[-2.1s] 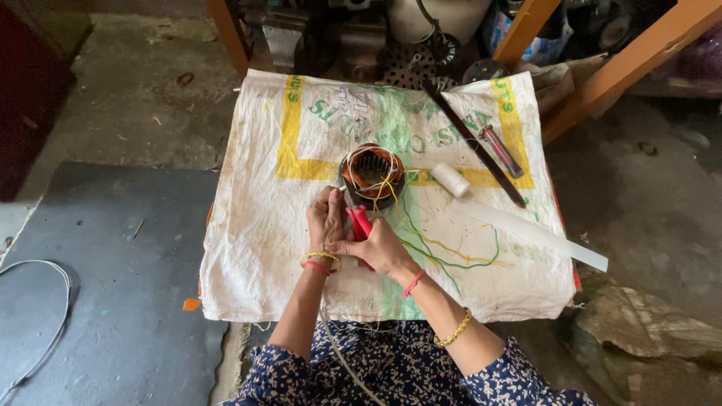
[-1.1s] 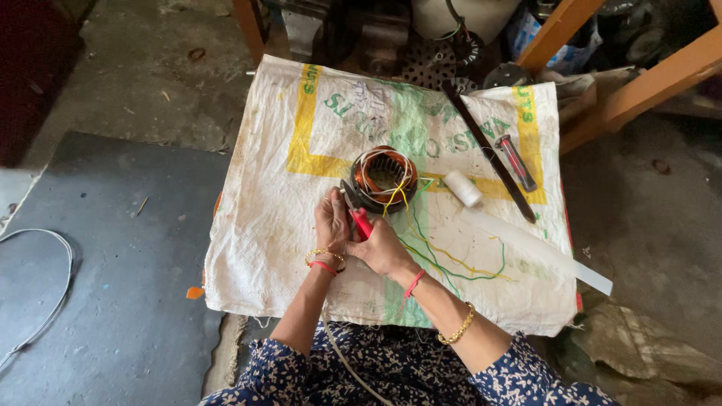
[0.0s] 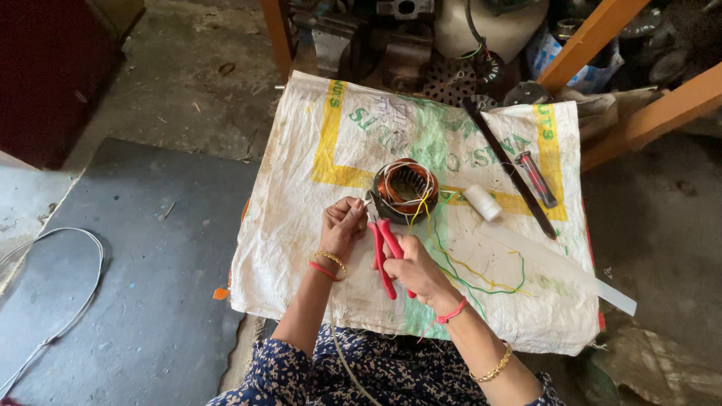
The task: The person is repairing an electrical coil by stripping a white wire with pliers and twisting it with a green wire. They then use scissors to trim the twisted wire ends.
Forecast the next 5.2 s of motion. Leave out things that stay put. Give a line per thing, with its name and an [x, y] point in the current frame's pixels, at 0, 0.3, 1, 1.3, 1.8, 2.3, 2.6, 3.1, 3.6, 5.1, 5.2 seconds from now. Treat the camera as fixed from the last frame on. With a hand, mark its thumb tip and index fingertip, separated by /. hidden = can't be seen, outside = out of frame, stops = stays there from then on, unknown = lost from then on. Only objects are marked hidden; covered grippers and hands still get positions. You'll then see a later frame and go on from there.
red-handled pliers: [382, 239] [386, 240] [390, 254] [399, 260] [414, 264] [421, 264] [416, 264] [395, 255] [398, 248] [408, 264] [415, 265]
long white wire: [340, 352] [337, 350] [337, 357] [328, 362] [339, 380] [342, 382] [342, 381] [343, 378] [348, 364] [344, 374] [344, 381]
left hand: [358, 203]/[362, 213] [357, 203]/[359, 215] [361, 207]/[366, 216] [350, 208]/[363, 215] [373, 234]/[379, 229] [382, 232]/[385, 229] [381, 234]/[386, 230] [370, 230]/[372, 226] [374, 222]/[375, 221] [381, 223]/[379, 228] [384, 222]/[383, 229]
right hand: [383, 266]/[375, 259] [392, 274]/[371, 253] [397, 295]/[371, 272] [409, 304]/[384, 282] [431, 301]/[414, 274] [437, 295]/[422, 267] [429, 293]/[421, 281] [374, 262]/[389, 268] [363, 269]/[391, 272] [413, 301]/[400, 296] [424, 301]/[415, 299]

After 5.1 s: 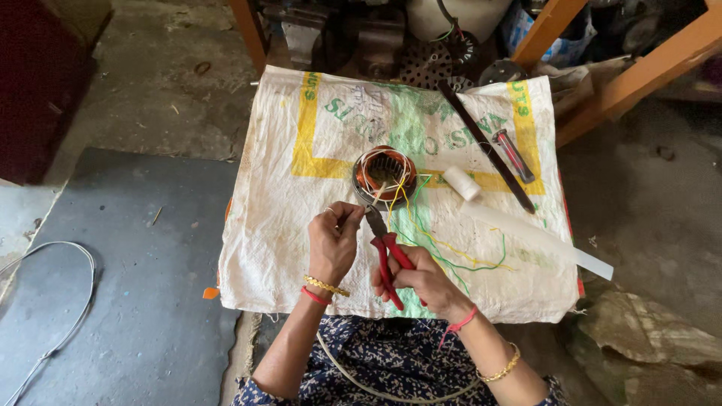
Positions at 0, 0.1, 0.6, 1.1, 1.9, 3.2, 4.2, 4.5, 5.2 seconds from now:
red-handled pliers: [386, 248] [392, 247] [410, 241] [451, 219] [408, 141] [416, 143] stops
long white wire: [333, 360] [334, 367] [336, 371] [332, 361] [329, 362] [341, 368] [325, 334] stops
short white wire piece: hidden [381, 192] [364, 175] [387, 180] [389, 188] [435, 202] hidden hidden hidden
left hand: [358, 211]/[358, 216] [362, 210]/[362, 217] [352, 202]/[364, 208] [368, 214]/[372, 215] [373, 216]/[380, 221] [402, 236]/[405, 230] [326, 189]/[323, 188] stops
right hand: [395, 284]/[383, 280] [405, 283]/[397, 282] [426, 283]/[411, 276] [453, 250]/[437, 242] [425, 151]/[427, 146] [412, 211]/[427, 205] [454, 208]/[457, 204] [451, 208]/[456, 206] [442, 218]/[446, 217]

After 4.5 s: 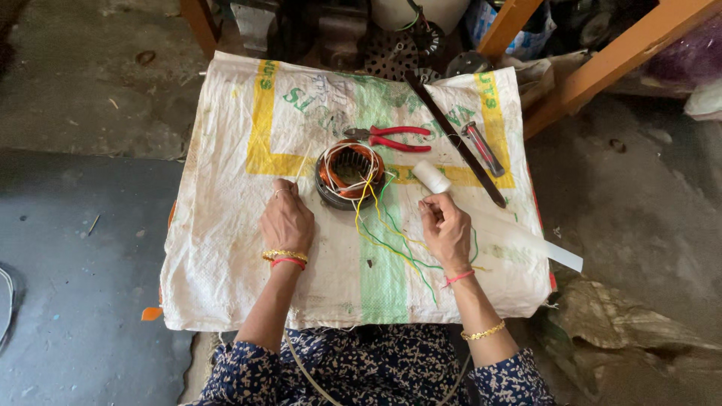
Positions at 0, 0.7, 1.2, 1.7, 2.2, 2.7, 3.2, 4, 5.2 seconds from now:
thin bare metal wire: [453, 134] [453, 134] [453, 134] [449, 141] [428, 177] [394, 235] [365, 254] [382, 270] [387, 264]
left hand: [293, 188]/[289, 188] [295, 188]/[292, 191] [299, 192]/[288, 178] [301, 192]/[290, 182] [300, 190]/[282, 170] [390, 227]/[395, 224] [345, 225]/[359, 231] [373, 254]/[375, 248] [348, 240]/[353, 235]
right hand: [421, 206]/[426, 204] [413, 216]/[417, 215] [455, 159]/[463, 163] [433, 163]/[450, 165] [437, 185]/[442, 189] [388, 245]/[393, 250] [388, 281]/[398, 285] [387, 274]/[395, 278] [404, 274]/[403, 257]

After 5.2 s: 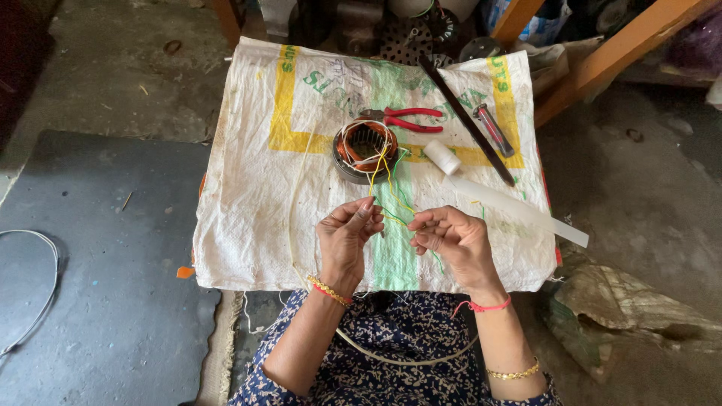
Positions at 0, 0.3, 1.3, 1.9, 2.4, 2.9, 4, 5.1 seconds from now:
thin bare metal wire: [404, 223] [405, 225] [410, 215] [413, 212] [410, 213] [411, 227] [420, 223] [406, 222]
left hand: [367, 206]/[371, 202] [368, 207]/[372, 203] [378, 208]/[377, 209] [365, 205]/[358, 203] [359, 207]/[354, 204] [362, 207]/[358, 203] [375, 219]/[339, 183] [382, 206]/[391, 209]
right hand: [420, 237]/[419, 221] [424, 236]/[422, 222] [421, 222]/[424, 215] [427, 218]/[427, 211] [422, 222]/[419, 215] [418, 230]/[423, 226] [429, 224]/[431, 223] [412, 228]/[412, 228]

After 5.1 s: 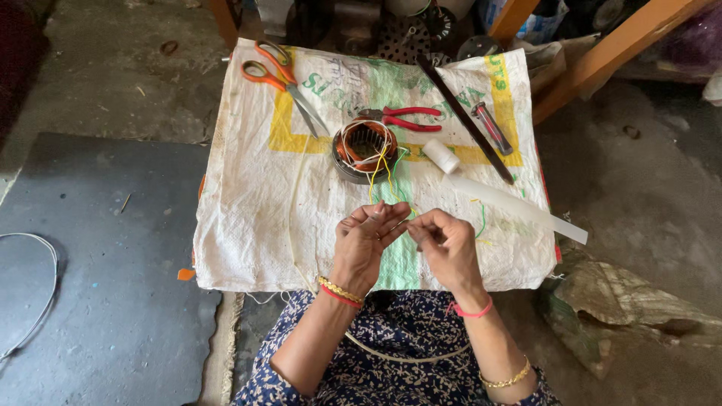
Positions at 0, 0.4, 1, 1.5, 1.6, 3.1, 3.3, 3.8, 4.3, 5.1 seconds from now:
thin bare metal wire: [404, 222] [384, 234] [404, 211] [407, 209] [408, 208] [416, 192] [412, 201] [413, 204] [414, 205] [410, 209]
left hand: [381, 206]/[389, 209] [379, 208]/[383, 216] [404, 208]/[407, 225] [406, 211]/[412, 222] [409, 207]/[414, 220] [366, 210]/[391, 209] [407, 216]/[410, 205] [408, 198]/[410, 200] [408, 204]/[411, 202] [404, 207]/[405, 204]
right hand: [411, 228]/[410, 228] [391, 250]/[389, 251] [411, 210]/[405, 213] [413, 213]/[411, 212] [414, 209]/[412, 209] [434, 183]/[433, 189] [422, 191]/[422, 195] [417, 202]/[417, 208] [421, 202]/[414, 205] [412, 213]/[414, 213]

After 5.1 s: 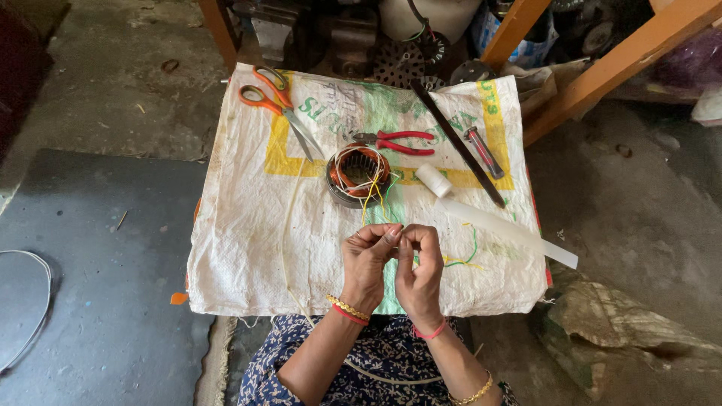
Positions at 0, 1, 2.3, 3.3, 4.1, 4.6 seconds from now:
left hand: [395, 231]/[397, 228] [396, 238]/[394, 243] [385, 241]/[381, 244] [381, 231]/[384, 233] [390, 239]/[390, 241] [385, 234]/[386, 238]
right hand: [402, 239]/[404, 238] [397, 228]/[398, 225] [404, 231]/[406, 228] [415, 227]/[439, 197] [404, 231]/[411, 237] [400, 249]/[405, 224]

